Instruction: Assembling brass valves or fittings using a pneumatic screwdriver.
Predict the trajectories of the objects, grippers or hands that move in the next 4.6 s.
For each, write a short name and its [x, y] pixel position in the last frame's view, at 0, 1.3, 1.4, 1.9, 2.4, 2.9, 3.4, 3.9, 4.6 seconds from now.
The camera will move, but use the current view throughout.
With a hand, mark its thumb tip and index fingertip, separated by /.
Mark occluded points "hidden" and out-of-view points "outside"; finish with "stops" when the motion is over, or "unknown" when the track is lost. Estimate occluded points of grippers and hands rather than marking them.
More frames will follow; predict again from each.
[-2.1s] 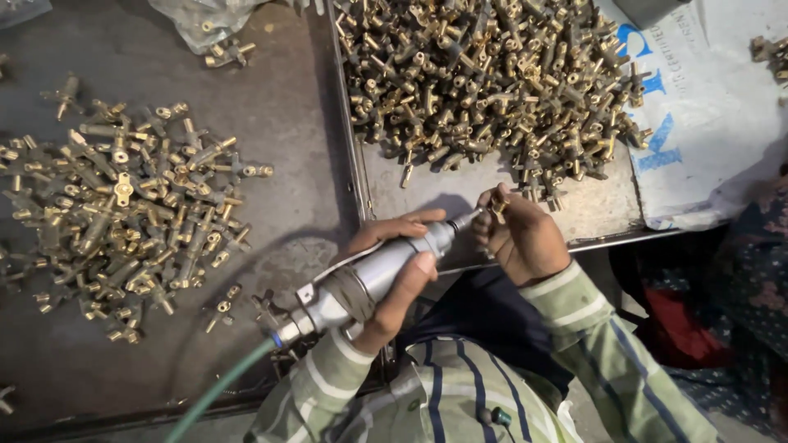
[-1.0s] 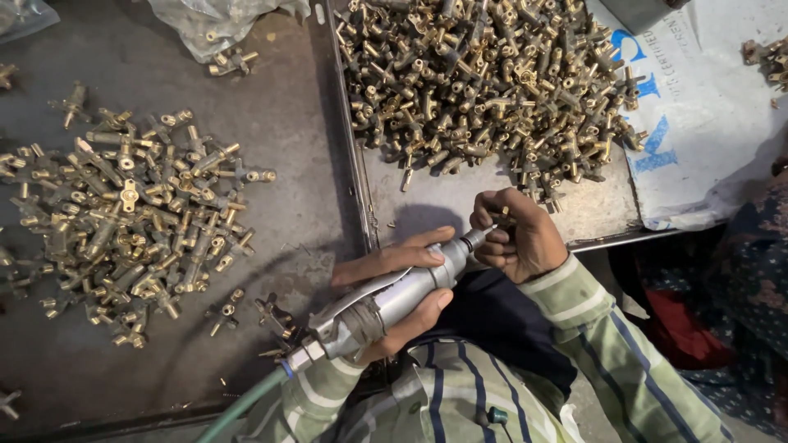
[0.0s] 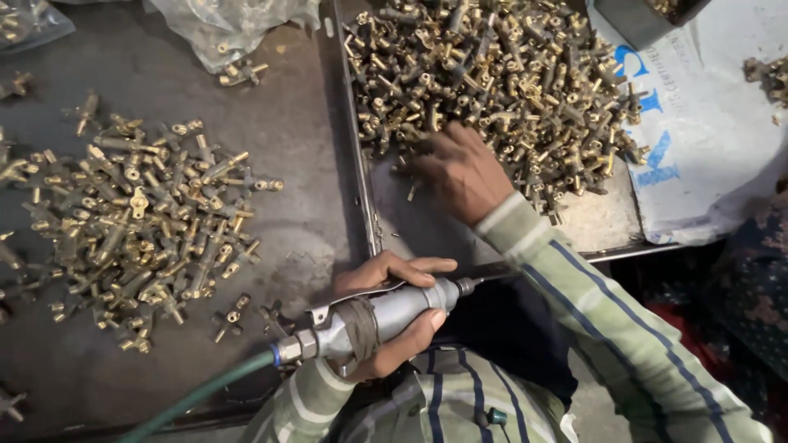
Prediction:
silver pneumatic screwdriver: [379, 320] [388, 313] [395, 312] [408, 339] [396, 325] [382, 336] [347, 310] [386, 323] [381, 331]
brass valve: hidden hidden hidden hidden hidden hidden [489, 205] [509, 222] [508, 224]
left hand: [437, 316]/[425, 286] [450, 289]/[444, 259] [457, 293]/[451, 260] [469, 327]/[455, 288] [453, 320]/[441, 283] [438, 328]/[423, 290] [405, 290]/[401, 262] [452, 303]/[441, 264] [447, 314]/[440, 273]
right hand: [434, 177]/[414, 158] [510, 186]/[492, 231] [514, 184]/[500, 234] [504, 198]/[504, 236] [499, 203]/[494, 237] [432, 194]/[417, 178] [493, 191]/[480, 200] [521, 179]/[500, 226] [503, 192]/[498, 226]

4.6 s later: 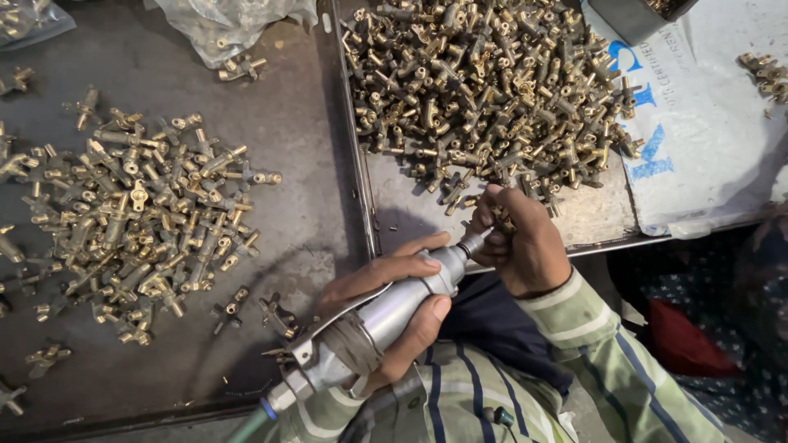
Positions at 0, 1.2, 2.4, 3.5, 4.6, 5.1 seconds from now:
silver pneumatic screwdriver: [376, 322] [346, 301] [407, 347] [379, 331] [377, 314] [371, 296]
brass valve: hidden [480, 204] [499, 221] hidden hidden hidden
brass valve: hidden hidden [455, 214] [462, 216] [511, 222] [514, 224]
left hand: [441, 305]/[433, 265] [401, 280]/[394, 249] [455, 331]/[456, 301] [436, 319]/[416, 282] [445, 294]/[435, 255] [426, 280]/[418, 240]
right hand: [497, 187]/[493, 221] [502, 188]/[478, 183] [489, 180]/[493, 227] [470, 234]/[457, 216] [513, 181]/[497, 222] [517, 191]/[504, 224]

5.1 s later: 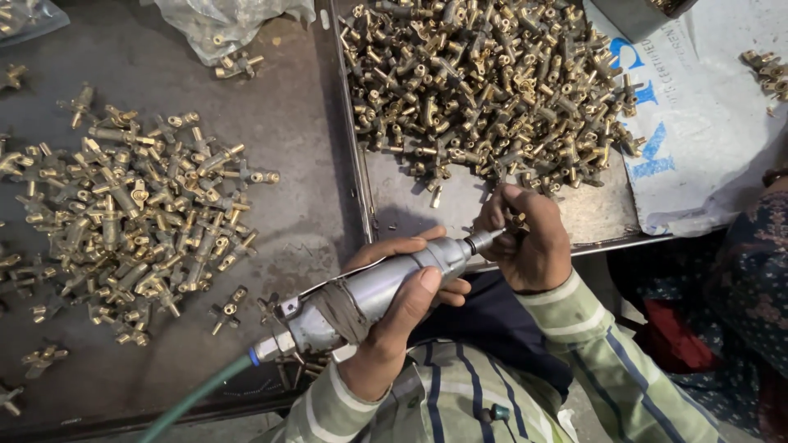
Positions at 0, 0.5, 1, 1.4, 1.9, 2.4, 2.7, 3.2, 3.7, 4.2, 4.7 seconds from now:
silver pneumatic screwdriver: [369, 295] [400, 317] [357, 302] [379, 302] [374, 311] [374, 319] [377, 314] [392, 335] [369, 316] [354, 285] [357, 295]
brass valve: hidden [475, 232] [498, 210] [518, 219] [517, 228] [514, 229] [514, 227] [515, 226] [523, 229] [525, 237] [511, 215]
left hand: [425, 279]/[418, 238] [461, 317]/[458, 287] [412, 287]/[409, 253] [444, 287]/[434, 245] [441, 298]/[431, 254] [442, 311]/[437, 265] [446, 304]/[436, 259] [460, 321]/[445, 272] [437, 296]/[421, 251] [398, 264]/[402, 235] [409, 285]/[404, 243]
right hand: [518, 188]/[504, 222] [508, 195]/[475, 183] [513, 196]/[498, 204] [522, 180]/[504, 214] [514, 190]/[508, 227] [504, 196]/[504, 232] [511, 193]/[503, 230] [506, 196]/[508, 230] [524, 190]/[512, 229] [531, 198]/[518, 225] [515, 176]/[494, 208]

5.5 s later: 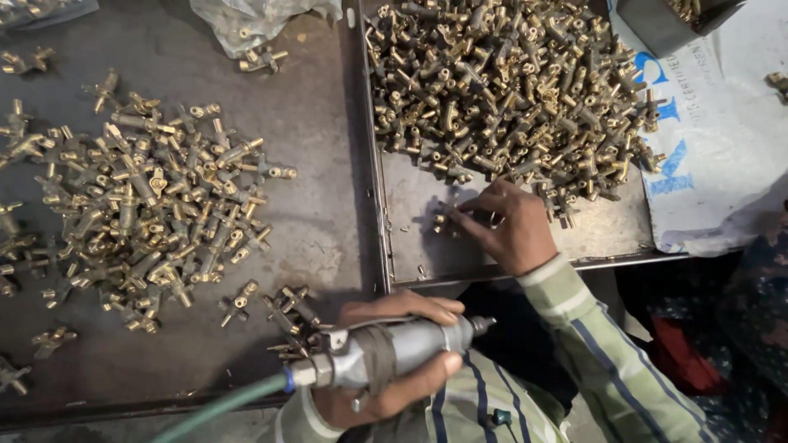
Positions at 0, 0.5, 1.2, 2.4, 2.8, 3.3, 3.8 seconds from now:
silver pneumatic screwdriver: [392, 349] [353, 314] [410, 335] [380, 347] [359, 311] [384, 309] [367, 271]
brass valve: hidden [512, 205] [525, 222] hidden hidden hidden hidden
brass valve: [445, 223] [445, 223] [445, 223] [461, 216] [512, 213] [531, 230] [531, 241]
left hand: [450, 360]/[450, 322] [418, 296]/[412, 259] [473, 320]/[447, 263] [440, 340]/[419, 297] [424, 295]/[416, 255] [451, 301]/[443, 257] [398, 256]/[411, 231]
right hand: [461, 215]/[469, 204] [526, 184]/[503, 198] [531, 178]/[515, 221] [450, 226]/[464, 209] [524, 190]/[495, 204] [528, 191]/[515, 227] [541, 204]/[519, 235]

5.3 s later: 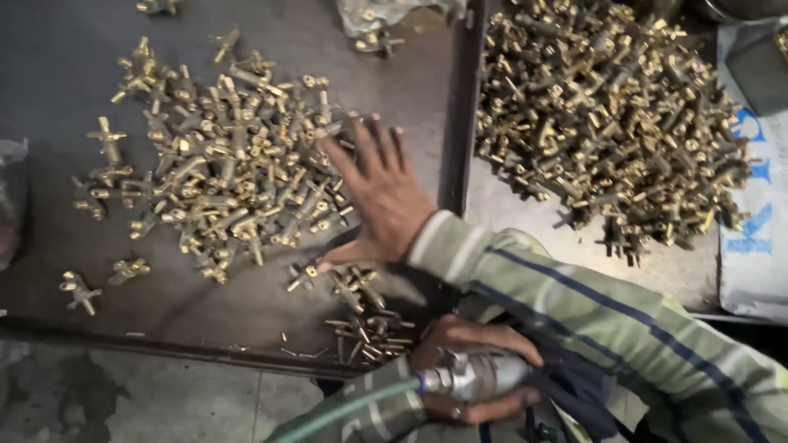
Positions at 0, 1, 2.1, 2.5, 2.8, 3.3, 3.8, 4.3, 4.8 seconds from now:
silver pneumatic screwdriver: [480, 374] [492, 358] [493, 363] [494, 373] [509, 374] [515, 379] [463, 368] [482, 352] [480, 328]
brass valve: [305, 274] [305, 274] [271, 274] [307, 255] [254, 237] hidden hidden hidden hidden
heap of brass valves: [234, 166] [175, 132] [175, 132] [175, 132] [175, 132] [179, 129] [352, 127] stops
left hand: [522, 420]/[523, 387] [526, 414]/[521, 381] [525, 407]/[508, 390] [524, 408]/[533, 376] [528, 409]/[529, 368] [503, 400]/[524, 365] [507, 381]/[519, 346] [537, 362]/[543, 336] [536, 326]/[543, 295]
right hand: [321, 272]/[326, 135] [303, 247]/[282, 235] [290, 285]/[271, 273] [319, 255]/[307, 257] [269, 237]/[249, 213] [233, 250]/[183, 242] [451, 200]/[447, 193] [556, 234]/[561, 226] [605, 240]/[582, 241]

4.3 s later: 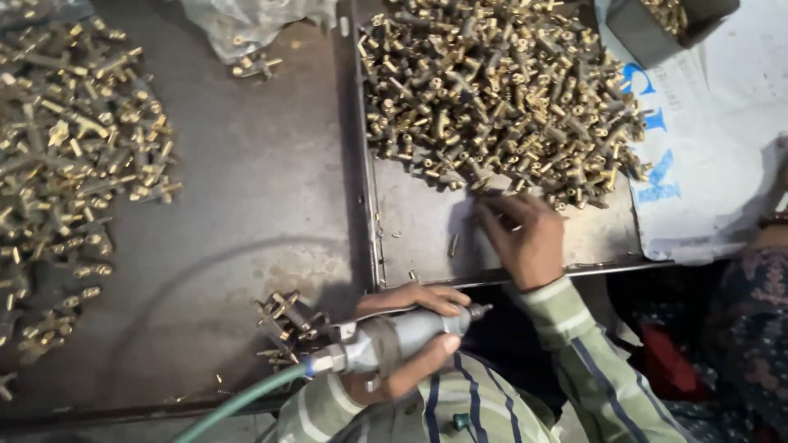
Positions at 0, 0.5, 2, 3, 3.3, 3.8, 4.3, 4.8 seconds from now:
silver pneumatic screwdriver: [394, 338] [382, 315] [393, 294] [384, 299] [375, 294] [413, 318] [422, 337] [410, 324]
brass valve: hidden [505, 224] [534, 249] hidden hidden hidden hidden hidden
brass valve: hidden hidden hidden [518, 207] [531, 213] [546, 247] stops
left hand: [449, 343]/[454, 316] [441, 306]/[444, 275] [450, 277]/[452, 245] [439, 296]/[443, 275] [439, 286]/[439, 259] [482, 309]/[481, 265] [487, 330]/[484, 291] [473, 326]/[480, 286]
right hand: [482, 211]/[488, 203] [524, 212]/[505, 215] [543, 222]/[520, 253] [501, 205]/[508, 191] [552, 198]/[537, 212] [555, 207]/[532, 247] [545, 206]/[533, 253] [537, 217]/[529, 254]

